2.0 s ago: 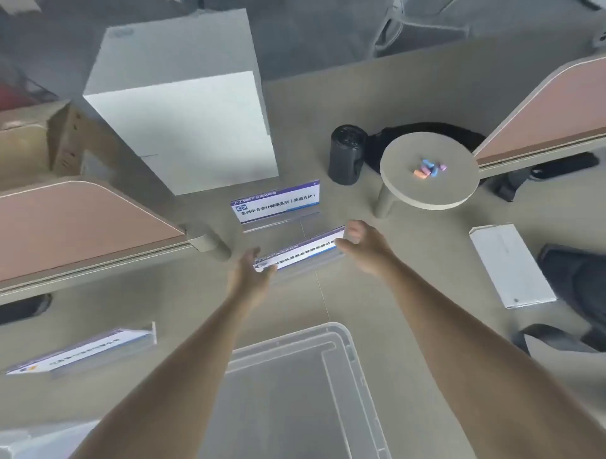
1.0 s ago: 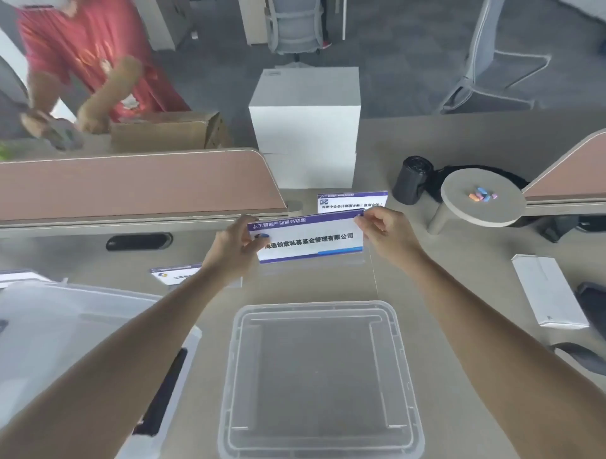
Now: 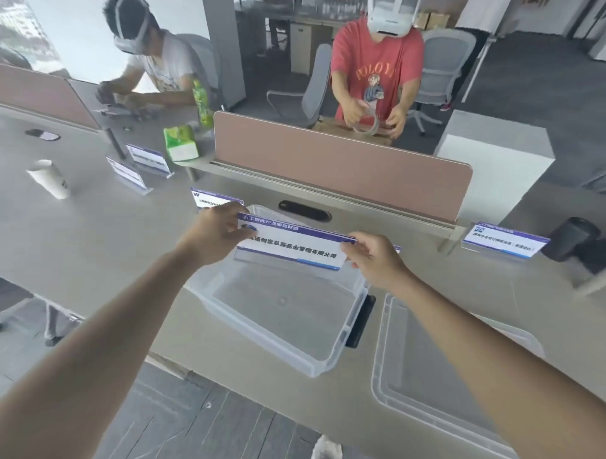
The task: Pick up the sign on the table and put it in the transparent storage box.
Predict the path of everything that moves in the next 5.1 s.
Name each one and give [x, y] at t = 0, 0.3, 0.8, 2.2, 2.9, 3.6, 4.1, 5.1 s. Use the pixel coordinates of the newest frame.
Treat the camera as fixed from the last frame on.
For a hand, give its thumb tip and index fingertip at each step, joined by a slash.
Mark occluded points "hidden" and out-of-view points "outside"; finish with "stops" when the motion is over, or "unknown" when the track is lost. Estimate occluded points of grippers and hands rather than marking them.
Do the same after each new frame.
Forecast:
purple and white acrylic sign with blue round logo: [294, 244] [289, 236] [280, 240] [281, 247] [279, 245] [282, 251] stops
left hand: [254, 232]/[246, 225] [252, 228]/[248, 220] [257, 227]/[259, 223] [251, 227]/[255, 234] [265, 223]/[268, 226] [364, 220]/[344, 226] [526, 305]/[499, 303] [532, 248]/[523, 246]
right hand: [341, 245]/[340, 242] [330, 236]/[339, 246] [313, 246]/[311, 252] [310, 254]/[318, 260] [299, 259]/[311, 251] [410, 244]/[406, 253] outside outside

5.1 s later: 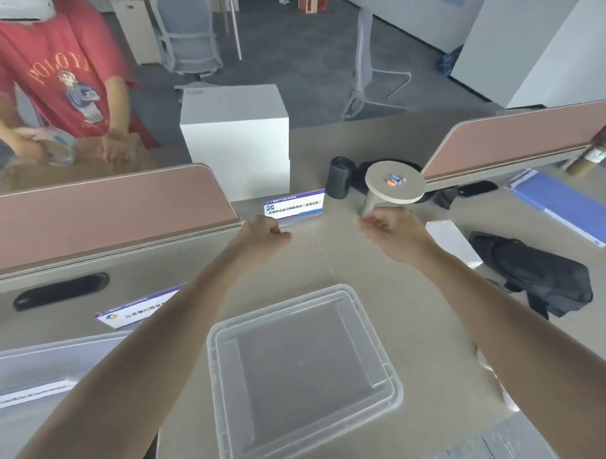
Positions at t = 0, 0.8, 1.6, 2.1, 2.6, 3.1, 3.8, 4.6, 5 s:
purple and white acrylic sign with blue square logo: [294, 207] [294, 207] [307, 203] [304, 204] [236, 270] [78, 369] outside outside [28, 424]
left hand: [285, 236]/[274, 242] [277, 186]/[259, 198] [281, 198]/[284, 213] [270, 195]/[269, 212] [174, 250]/[176, 266] outside outside outside outside
right hand: [358, 219]/[364, 235] [333, 178]/[328, 185] [332, 185]/[331, 191] [333, 178]/[336, 182] [279, 236]/[278, 248] [119, 321]/[156, 317] [4, 406]/[47, 367] [20, 444]/[40, 422] [33, 436]/[56, 418]

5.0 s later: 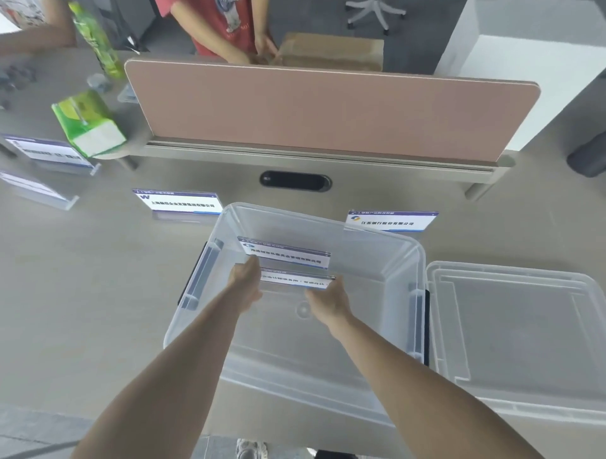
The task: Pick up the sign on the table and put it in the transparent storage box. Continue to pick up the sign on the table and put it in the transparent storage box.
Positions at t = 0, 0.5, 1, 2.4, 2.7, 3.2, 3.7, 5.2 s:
purple and white acrylic sign with orange-blue logo: [391, 221] [391, 221] [391, 221] [391, 221] [391, 221] [391, 221] [386, 221] [349, 201]
left hand: [254, 261]/[255, 270] [247, 268]/[249, 267] [247, 251]/[249, 261] [286, 196]/[289, 213] [334, 164]/[297, 188] [380, 196]/[364, 191] [362, 222]/[356, 211] [291, 188]/[281, 178]
right hand: [311, 290]/[321, 283] [310, 297]/[321, 293] [301, 290]/[314, 285] [335, 272]/[334, 271] [416, 226]/[411, 240] [439, 211]/[435, 204] [426, 232]/[427, 222] [418, 196]/[428, 172]

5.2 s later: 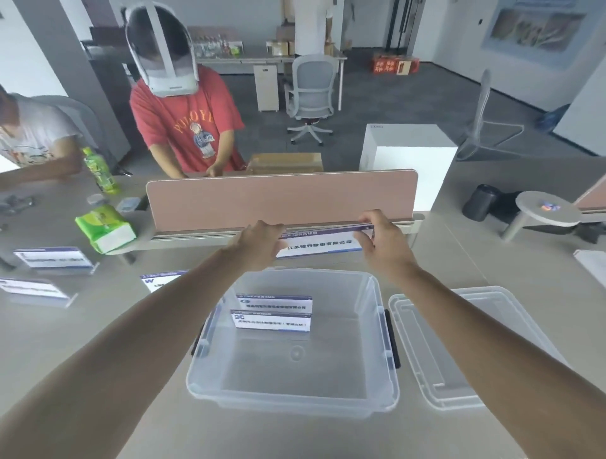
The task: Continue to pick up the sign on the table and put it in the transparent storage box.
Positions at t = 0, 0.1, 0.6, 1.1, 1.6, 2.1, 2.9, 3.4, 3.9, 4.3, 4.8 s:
purple and white acrylic sign with orange-blue logo: [320, 241] [305, 248] [280, 290] [287, 321] [290, 347] [297, 352] [275, 342] [275, 338] [269, 337] stops
left hand: [283, 240]/[275, 237] [268, 247]/[259, 246] [240, 283]/[234, 284] [254, 315]/[266, 311] [255, 339]/[265, 339] [273, 350]/[281, 343] [244, 323]/[252, 327] [251, 325]/[255, 326] [257, 302]/[247, 306] [222, 283]/[206, 285] [151, 263]/[147, 269]
right hand: [358, 232]/[361, 219] [346, 238]/[344, 227] [318, 282]/[316, 279] [327, 318]/[312, 315] [328, 341]/[309, 338] [319, 353]/[328, 341] [298, 329]/[300, 339] [303, 327]/[303, 339] [294, 285]/[307, 291] [259, 264]/[255, 273] [201, 254]/[201, 260]

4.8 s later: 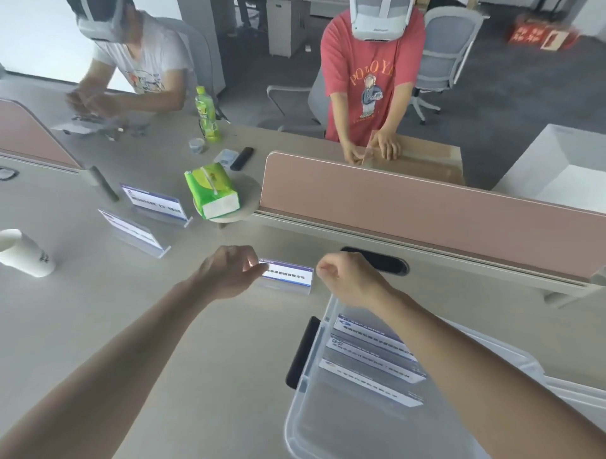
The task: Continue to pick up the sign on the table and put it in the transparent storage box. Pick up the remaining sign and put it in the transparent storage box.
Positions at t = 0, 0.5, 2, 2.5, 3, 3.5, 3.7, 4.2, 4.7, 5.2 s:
purple and white acrylic sign with W logo: [279, 273] [269, 266] [323, 304] [433, 426] outside [382, 425] [375, 428] [376, 428] [362, 408] [360, 408]
left hand: [264, 262]/[256, 266] [246, 262]/[251, 241] [285, 288]/[295, 268] [382, 398]/[389, 375] [382, 402]/[377, 361] [318, 356]/[304, 353] [324, 356]/[311, 356] [322, 353]/[310, 351] [320, 353]/[306, 355] [318, 353]/[303, 373]
right hand: [323, 269]/[319, 274] [293, 270]/[301, 260] [367, 303]/[378, 312] [482, 433]/[486, 441] outside [426, 430]/[445, 451] [410, 432]/[428, 445] [378, 420]/[394, 429] [374, 399]/[369, 396] [351, 397]/[359, 384]

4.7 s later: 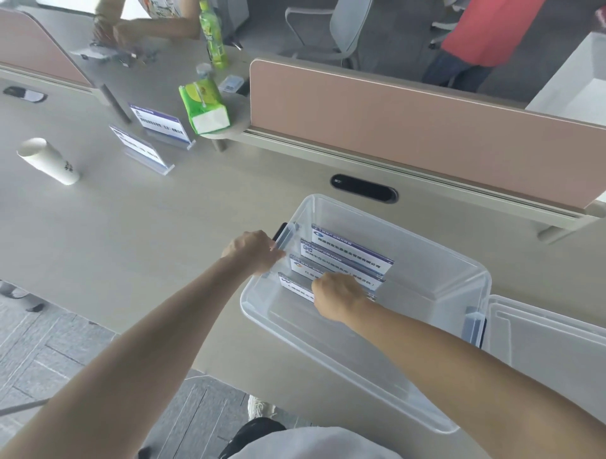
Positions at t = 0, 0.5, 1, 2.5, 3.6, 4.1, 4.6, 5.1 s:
purple and white acrylic sign with W logo: [312, 292] [306, 287] [304, 311] hidden hidden hidden hidden hidden
purple and white acrylic sign with black lettering: [140, 148] [140, 148] [140, 148] [140, 148] [139, 145] [136, 144] [119, 131] [86, 110]
left hand: [282, 249]/[274, 252] [276, 244]/[264, 261] [177, 200]/[177, 225] [60, 122]/[74, 129] [101, 120]/[121, 136] [105, 119]/[120, 123] [94, 117]/[111, 127] [60, 94]/[86, 109]
right hand: [326, 289]/[325, 289] [303, 282]/[314, 277] [202, 207]/[212, 214] [120, 121]/[125, 127] [148, 155]/[172, 154] [152, 156]/[166, 161] [112, 127]/[144, 133] [83, 81]/[105, 102]

